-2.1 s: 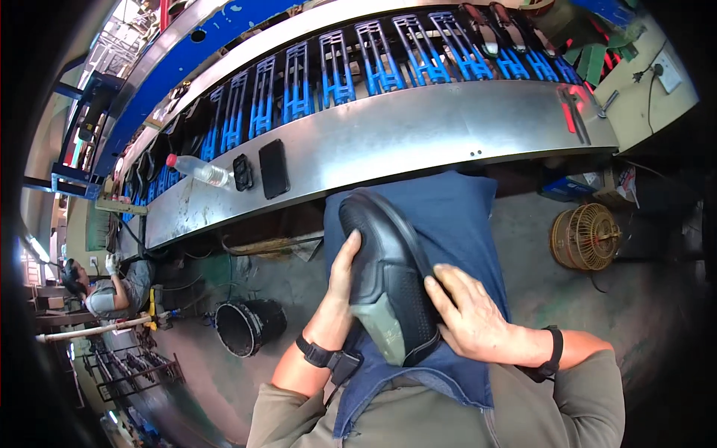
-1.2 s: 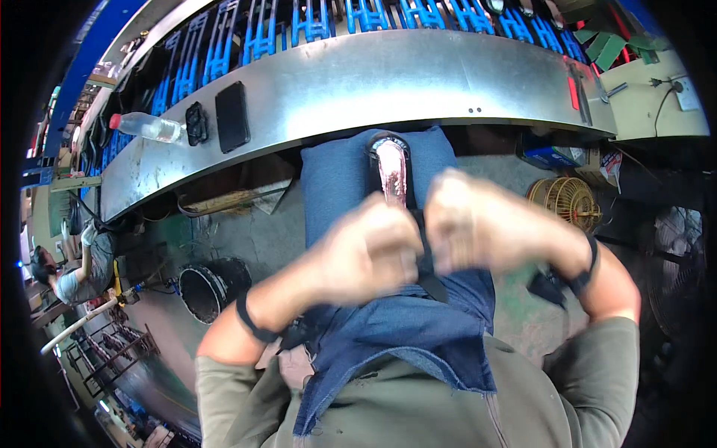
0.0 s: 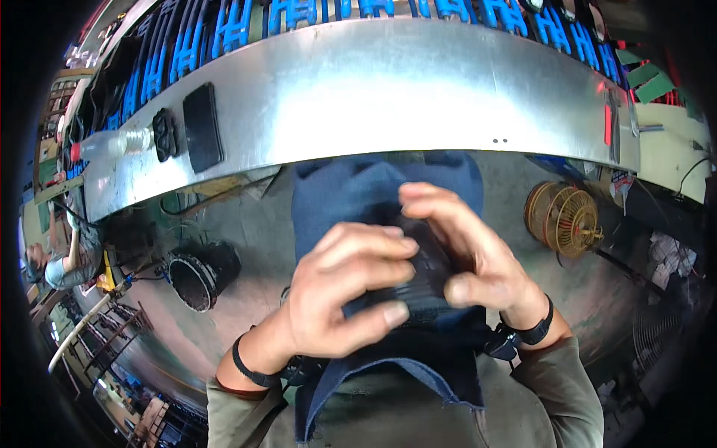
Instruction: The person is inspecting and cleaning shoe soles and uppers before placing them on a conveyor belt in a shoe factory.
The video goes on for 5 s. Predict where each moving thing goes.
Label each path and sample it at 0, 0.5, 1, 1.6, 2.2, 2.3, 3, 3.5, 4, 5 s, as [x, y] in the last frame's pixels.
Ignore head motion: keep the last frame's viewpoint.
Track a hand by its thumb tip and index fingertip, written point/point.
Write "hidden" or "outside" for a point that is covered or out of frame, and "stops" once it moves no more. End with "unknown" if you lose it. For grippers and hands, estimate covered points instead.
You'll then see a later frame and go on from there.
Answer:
black slip-on shoe on a green last: [414, 263] outside [390, 334] [397, 261] [346, 258] [366, 273] [276, 14] [208, 13] stops
black shoe upper on a green last: outside outside outside outside outside outside outside outside [568, 67] [632, 392]
left hand: [398, 312]/[401, 271] outside [396, 339]/[343, 258] [404, 231]/[377, 178] [311, 228]/[343, 206] [314, 240]/[363, 231] outside outside unknown
right hand: [431, 301]/[408, 225] outside [394, 344]/[417, 256] [413, 228]/[420, 172] [398, 282]/[411, 226] [460, 311]/[465, 259] [510, 11]/[525, 10] [536, 17]/[537, 14] [519, 112]/[550, 99] [618, 185]/[641, 148]

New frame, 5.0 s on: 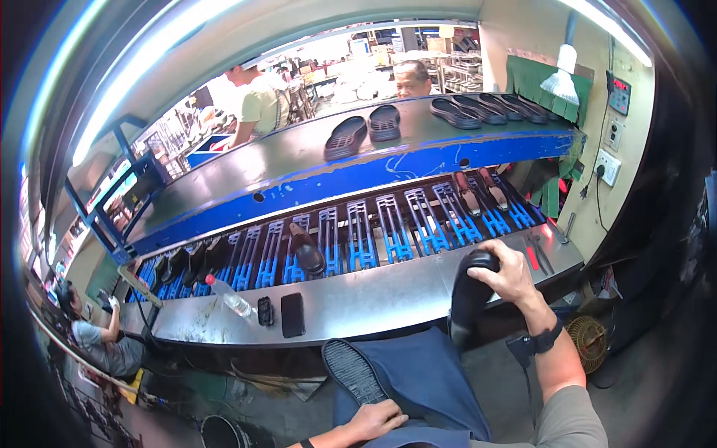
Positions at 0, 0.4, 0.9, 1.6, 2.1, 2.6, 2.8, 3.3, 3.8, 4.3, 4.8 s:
black shoe upper on a green last: [470, 293] [433, 400] [442, 393] [407, 403] [413, 406] [416, 407] [418, 407] [425, 411] [431, 410] [466, 384] [451, 386]
black rubber sole: [356, 375] [364, 388] [352, 392] [373, 396] [386, 389] [391, 389] [394, 389] [405, 396] [417, 393] [446, 366] [435, 364]
left hand: [404, 419]/[397, 418] [331, 347]/[334, 344] [300, 347]/[341, 342] [366, 378]/[385, 364] [369, 375]/[405, 368] [374, 380]/[409, 370] [378, 383]/[413, 373] [387, 391]/[421, 375] [418, 419]/[418, 381] [453, 410]/[440, 350] [426, 388]/[433, 338]
right hand: [473, 275]/[481, 256] [443, 363]/[436, 351] [478, 387]/[448, 397] [449, 404]/[407, 396] [448, 411]/[411, 406] [451, 406]/[410, 402] [453, 405]/[412, 402] [453, 411]/[416, 408] [458, 407]/[416, 401] [468, 374]/[431, 372] [466, 371]/[419, 377]

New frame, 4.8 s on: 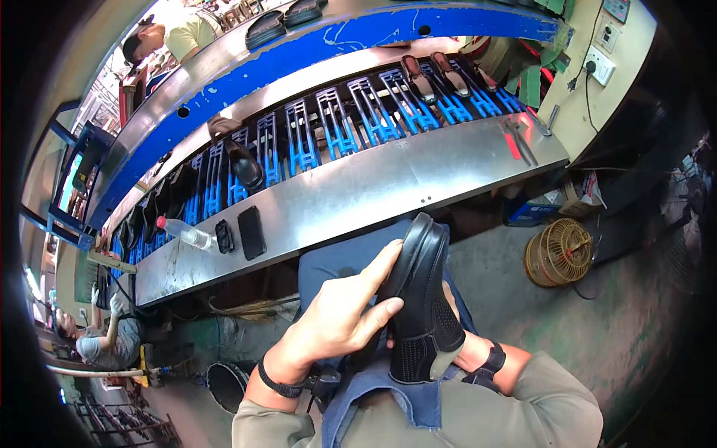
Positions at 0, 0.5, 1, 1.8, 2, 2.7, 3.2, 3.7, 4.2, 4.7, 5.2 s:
black shoe upper on a green last: [427, 308] [412, 309] [405, 312] [357, 289] [322, 310] [347, 332] [353, 335] [349, 309] [360, 244] [376, 259] [377, 245]
black rubber sole: [403, 274] [370, 279] [350, 298] [344, 231] [333, 260] [366, 302] [354, 305] [367, 360] [376, 291] [384, 282] [374, 243]
left hand: [397, 308]/[395, 242] [385, 302]/[368, 233] [348, 277]/[360, 237] [369, 279]/[317, 235] [295, 284]/[297, 252] [336, 299]/[301, 247] [309, 277]/[318, 252] [342, 282]/[350, 277] [361, 255]/[364, 258] [384, 319]/[376, 293] [369, 253]/[361, 237]
right hand: [445, 279]/[389, 289] [436, 283]/[382, 292] [430, 283]/[378, 298] [389, 288]/[376, 264] [361, 339]/[357, 296] [359, 293]/[335, 263] [379, 342]/[363, 292] [359, 328]/[322, 269] [376, 257]/[381, 254] [406, 304]/[399, 281] [383, 245]/[388, 217]

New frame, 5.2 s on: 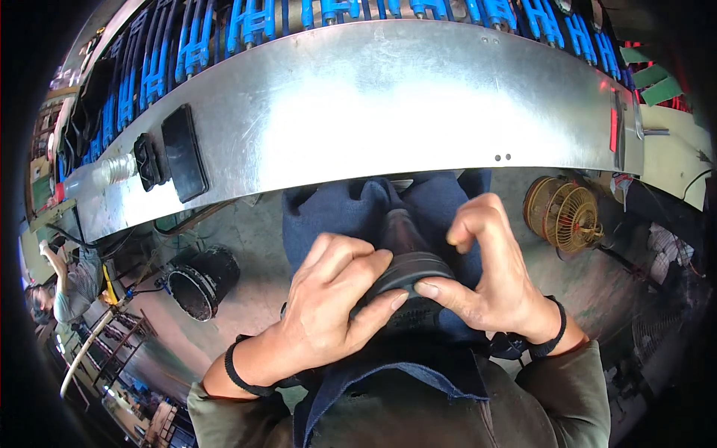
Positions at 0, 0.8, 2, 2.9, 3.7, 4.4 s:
black shoe upper on a green last: [403, 241] [385, 392] [396, 271] [477, 273] [156, 3] hidden
black rubber sole: [410, 282] [432, 339] [400, 207] [475, 292] hidden hidden
black shoe upper on a green last: hidden hidden hidden hidden outside [519, 113]
left hand: [395, 293]/[387, 259] [230, 312]/[211, 210] [403, 244]/[367, 189] [417, 303]/[436, 235] [226, 52]/outside unknown
right hand: [424, 280]/[453, 234] [491, 327]/[489, 199] [413, 233]/[416, 185] [551, 235]/[509, 225] outside [521, 164]/[552, 137]

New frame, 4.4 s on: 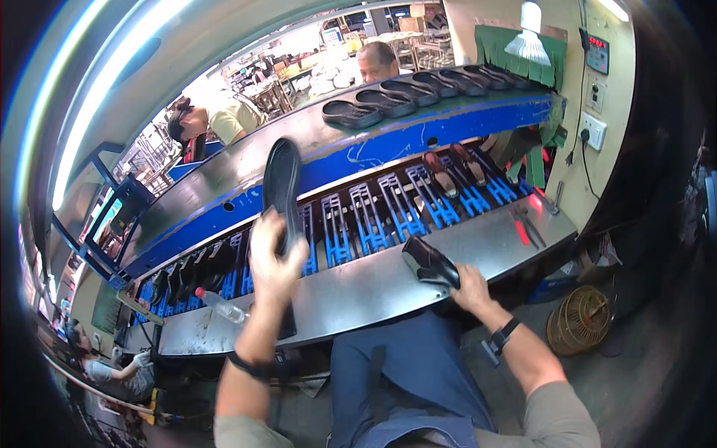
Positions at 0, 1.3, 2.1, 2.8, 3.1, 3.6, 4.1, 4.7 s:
black shoe upper on a green last: [431, 263] [422, 365] [382, 398] [384, 397] [385, 400] [392, 397] [432, 377] [415, 380]
black rubber sole: [281, 193] [324, 411] [358, 390] [360, 391] [367, 399] [369, 388] [398, 358] [381, 359]
left hand: [308, 248]/[290, 227] [261, 382]/[298, 372] [328, 368]/[368, 365] [342, 380]/[373, 370] [346, 392]/[375, 376] [387, 407]/[355, 364] [411, 398]/[385, 336] [390, 371]/[381, 331]
right hand: [453, 287]/[457, 263] [446, 334]/[408, 360] [415, 388]/[390, 399] [413, 392]/[398, 402] [416, 396]/[398, 407] [419, 390]/[399, 402] [446, 353]/[407, 362] [437, 361]/[399, 370]

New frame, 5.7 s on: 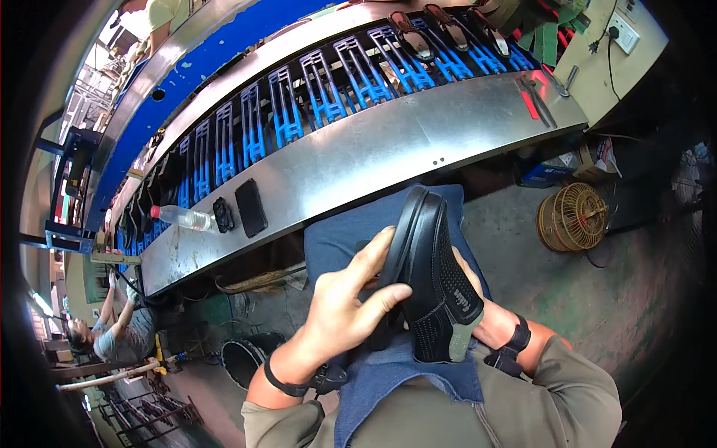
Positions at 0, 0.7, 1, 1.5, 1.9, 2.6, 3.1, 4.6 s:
black shoe upper on a green last: [441, 280] [343, 270] [311, 312] [336, 325] [342, 322] [366, 236] [369, 240] [360, 255]
black rubber sole: [401, 252] [341, 211] [319, 268] [351, 290] [339, 287] [378, 283] [386, 296] [365, 282]
left hand: [405, 292]/[387, 224] [331, 260]/[327, 224] [253, 287]/[304, 250] [315, 278]/[279, 231] [284, 263]/[311, 236] [321, 253]/[334, 239] [382, 348]/[383, 340] [357, 266]/[362, 213]
right hand: [452, 246]/[411, 250] [370, 285]/[371, 246] [346, 303]/[336, 255] [348, 279]/[313, 246] [355, 315]/[332, 261] [354, 238]/[350, 210] [404, 341]/[405, 329] [380, 257]/[351, 250]

